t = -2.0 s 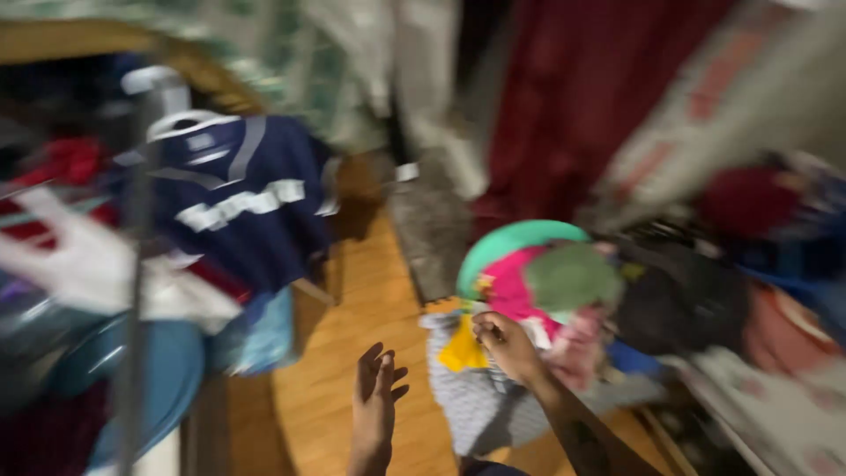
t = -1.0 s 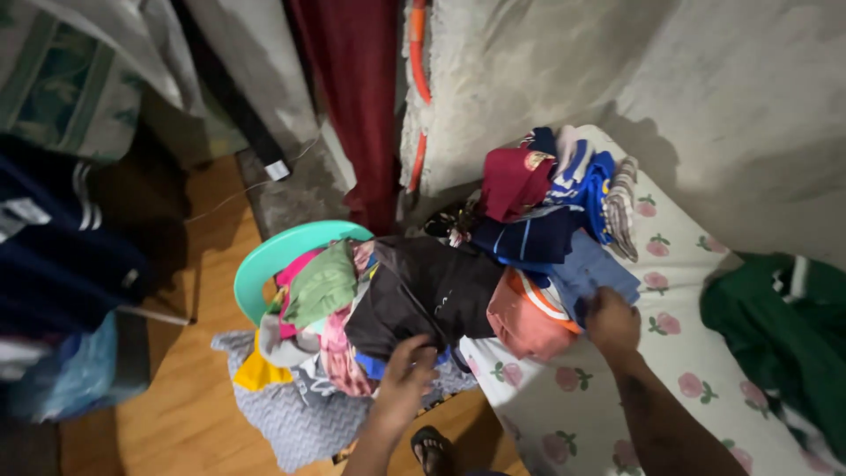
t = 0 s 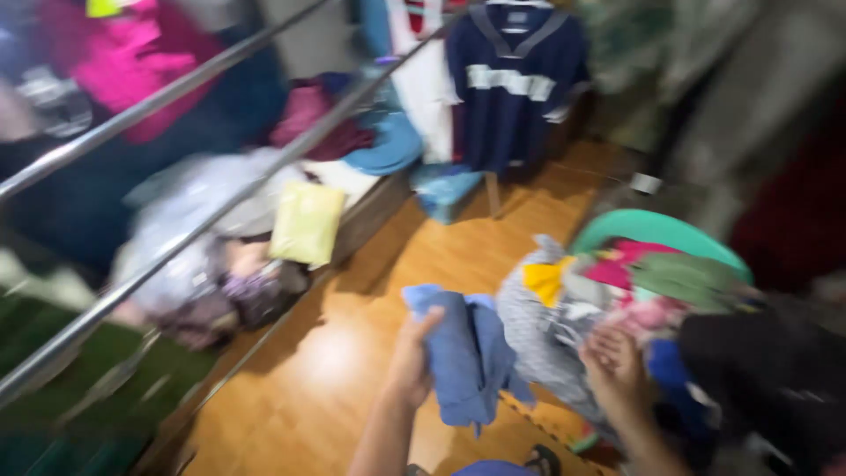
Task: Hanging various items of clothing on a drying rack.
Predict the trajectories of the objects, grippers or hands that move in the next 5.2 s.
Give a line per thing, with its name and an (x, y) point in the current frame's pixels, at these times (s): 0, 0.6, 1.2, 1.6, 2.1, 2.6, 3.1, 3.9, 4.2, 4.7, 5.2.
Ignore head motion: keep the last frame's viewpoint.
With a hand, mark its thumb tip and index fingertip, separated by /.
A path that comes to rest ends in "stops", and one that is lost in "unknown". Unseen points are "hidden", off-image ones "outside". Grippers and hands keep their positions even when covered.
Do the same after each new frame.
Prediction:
light blue ribbed button top: (465, 354) (279, 421) (190, 449) outside outside outside outside outside outside outside outside
dark green plastic hanger: hidden hidden hidden hidden hidden hidden hidden outside outside outside (187, 364)
left hand: (428, 308)/(448, 302) (266, 391)/(277, 369) outside/(150, 466) outside outside outside outside outside outside outside (144, 466)/(179, 468)
right hand: (591, 348)/(605, 333) (310, 378)/(312, 387) outside/(172, 458) (188, 456)/(174, 473) (169, 458)/(158, 454) outside outside outside outside outside (252, 327)/(254, 397)

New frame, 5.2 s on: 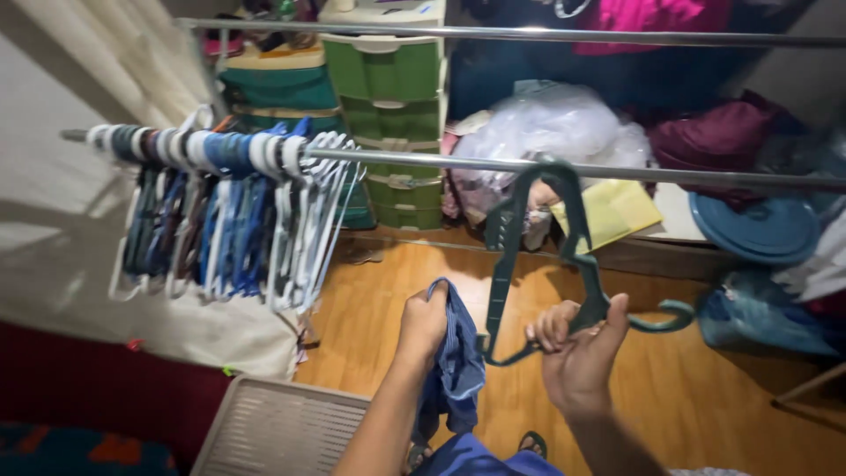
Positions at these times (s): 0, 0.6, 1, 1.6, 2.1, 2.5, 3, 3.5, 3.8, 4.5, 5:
light blue ribbed button top: (456, 364) (536, 350) (539, 357) (551, 344) (582, 332) (551, 331) (564, 342) (609, 340) (646, 335) (745, 358) outside
dark green plastic hanger: (555, 271) (594, 341) (595, 315) (582, 262) (586, 258) (600, 285) (610, 289) (665, 281) (646, 257) outside outside
left hand: (443, 283)/(450, 304) (530, 281)/(537, 291) (552, 285)/(546, 295) (517, 260)/(532, 266) (525, 278)/(533, 278) (528, 297)/(527, 281) (527, 291)/(532, 284) (638, 300)/(632, 290) (631, 264)/(622, 254) outside outside
right hand: (629, 301)/(569, 342) (642, 330)/(613, 335) (657, 321)/(625, 321) (659, 308)/(637, 293) (679, 262)/(662, 252) (650, 282)/(657, 279) (669, 283)/(673, 277) (689, 311)/(698, 270) outside/(828, 349) outside outside

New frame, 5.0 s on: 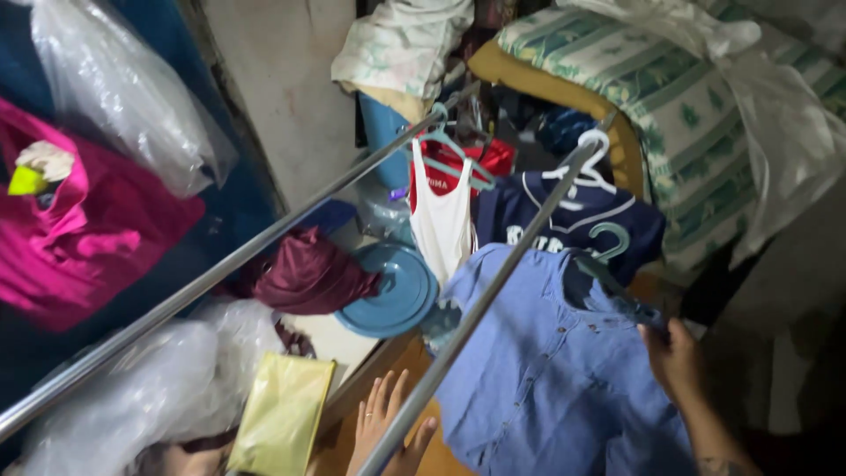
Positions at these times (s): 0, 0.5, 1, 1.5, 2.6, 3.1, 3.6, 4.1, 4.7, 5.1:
light blue ribbed button top: (555, 364) (556, 268) (551, 261) (538, 270) (538, 270) (538, 270) (538, 270) (538, 270) (538, 270) hidden
dark green plastic hanger: (605, 275) (582, 193) (582, 186) (583, 181) (583, 181) (583, 181) (583, 181) hidden hidden hidden
left hand: (436, 422)/(404, 370) (449, 352)/(429, 318) (451, 358)/(433, 332) (487, 404)/(467, 372) outside outside outside outside outside unknown
right hand: (640, 326)/(653, 334) (611, 232)/(621, 230) (606, 227)/(627, 205) (647, 381)/(665, 365) outside outside unknown

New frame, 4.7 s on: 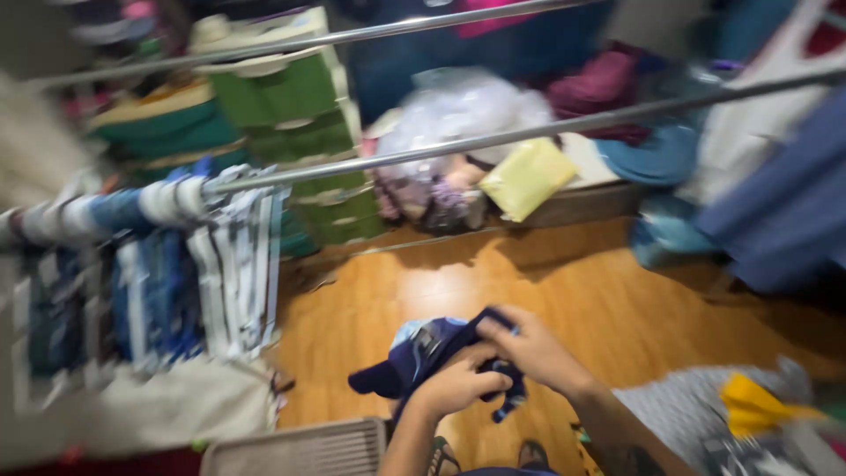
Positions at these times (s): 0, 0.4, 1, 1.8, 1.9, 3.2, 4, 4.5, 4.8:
navy jersey with light blue piping: (430, 360) (386, 360) (335, 384) (308, 402) (310, 404) (378, 332) (408, 330) (486, 282) (596, 229)
thin light blue wire hanger: hidden hidden (248, 261) (256, 261) (265, 273) (397, 224) (416, 280) (500, 230) (613, 174)
left hand: (506, 382)/(512, 363) (355, 337)/(352, 323) (279, 357)/(253, 361) (270, 385)/(242, 388) (272, 383)/(256, 382) (337, 291)/(345, 288) (337, 301)/(329, 297) (427, 273)/(425, 266) (549, 207)/(548, 188)
right hand: (480, 330)/(477, 332) (417, 366)/(421, 368) (302, 347)/(279, 344) (243, 240)/(245, 235) (244, 232)/(246, 232) (447, 233)/(440, 259) (451, 262)/(454, 264) (511, 234)/(516, 236) (601, 196)/(603, 203)

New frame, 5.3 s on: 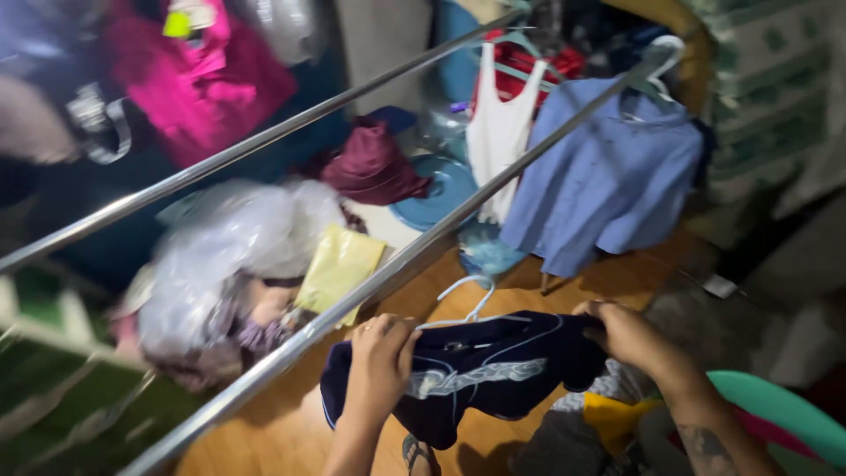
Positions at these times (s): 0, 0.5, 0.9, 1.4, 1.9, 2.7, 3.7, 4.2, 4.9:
navy jersey with light blue piping: (476, 373) (526, 337) (524, 277) (493, 179) (482, 179) stops
thin light blue wire hanger: (469, 315) (556, 187) (548, 124) (536, 17) (503, 31) (511, 40) hidden hidden hidden
left hand: (416, 334)/(416, 324) (495, 247)/(490, 220) (477, 187)/(469, 171) (465, 169)/(458, 153) (445, 171)/(433, 156) (473, 248)/(454, 224) outside outside outside
right hand: (578, 332)/(572, 318) (607, 275)/(613, 276) (581, 191)/(589, 186) (555, 88)/(560, 92) (524, 90)/(531, 87) (565, 268)/(584, 257) outside outside outside

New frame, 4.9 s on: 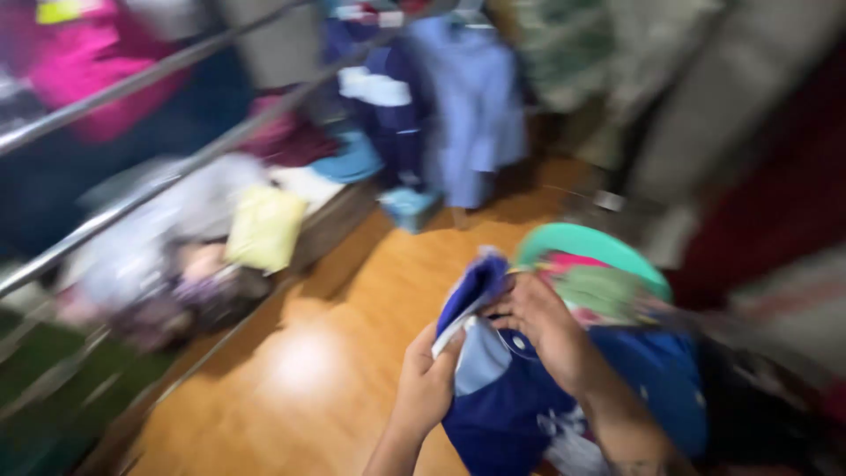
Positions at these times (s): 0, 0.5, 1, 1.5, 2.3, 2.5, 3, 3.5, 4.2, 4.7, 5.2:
royal blue Dragons jersey: (516, 383) (202, 466) outside outside outside outside outside outside (212, 319) (304, 239) (383, 168)
black hanger: hidden hidden hidden outside (23, 441) (43, 410) outside (61, 461) (188, 277) (300, 187) (398, 107)
left hand: (461, 335)/(472, 324) (178, 461)/(180, 437) outside outside outside outside outside outside (137, 324)/(136, 327) (238, 200)/(228, 199) (326, 142)/(299, 113)
right hand: (520, 292)/(497, 287) (197, 443)/(172, 425) (75, 454)/(63, 438) outside outside/(22, 414) (35, 378)/(46, 410) outside (79, 409)/(107, 415) (185, 257)/(203, 262) (417, 171)/(416, 164) (466, 131)/(474, 127)

